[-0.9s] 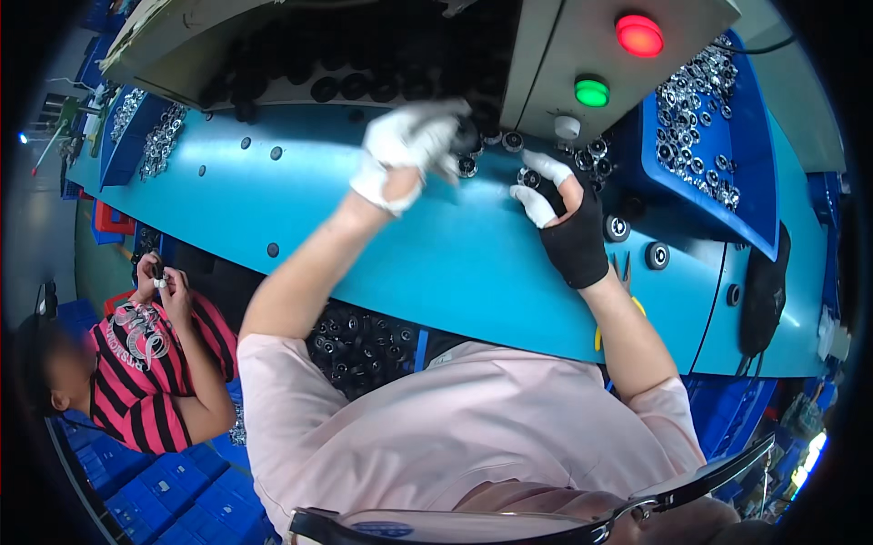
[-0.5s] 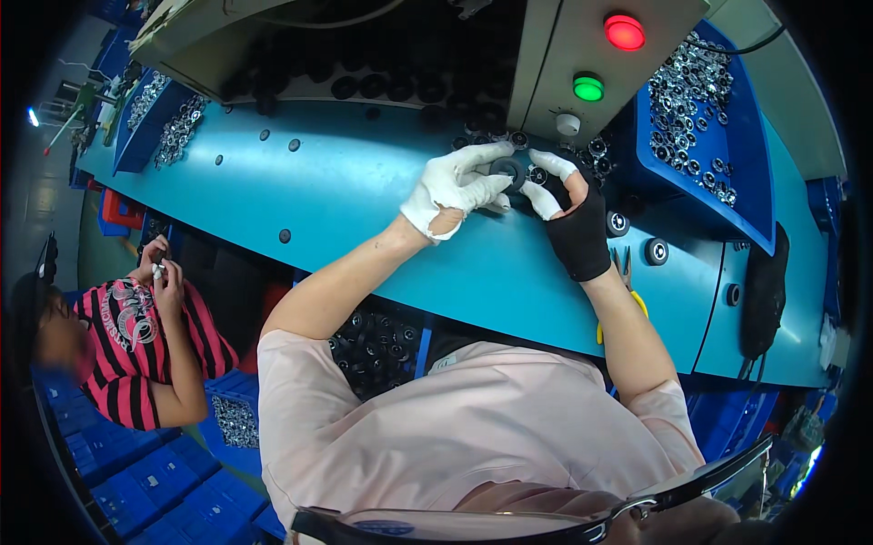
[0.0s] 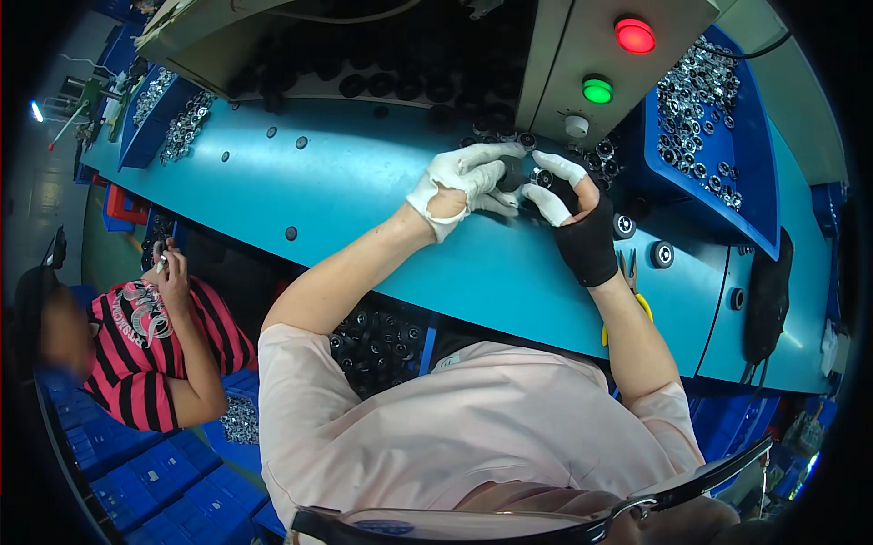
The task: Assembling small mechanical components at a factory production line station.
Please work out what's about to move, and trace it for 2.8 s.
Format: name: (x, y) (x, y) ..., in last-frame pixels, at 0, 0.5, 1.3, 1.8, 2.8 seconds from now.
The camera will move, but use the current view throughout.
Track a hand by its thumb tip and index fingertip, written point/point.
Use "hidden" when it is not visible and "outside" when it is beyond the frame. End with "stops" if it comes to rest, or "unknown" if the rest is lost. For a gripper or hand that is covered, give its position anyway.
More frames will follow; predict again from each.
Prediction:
small chrome and black wheel hub: (542, 178) (566, 178) (537, 183) stops
left hand: (508, 171)/(515, 153) (519, 174)/(536, 167) (513, 173)/(521, 156) (507, 170)/(508, 151) (499, 150)/(503, 141)
right hand: (532, 194)/(538, 162) (547, 198)/(562, 154) (525, 201)/(533, 165) stops

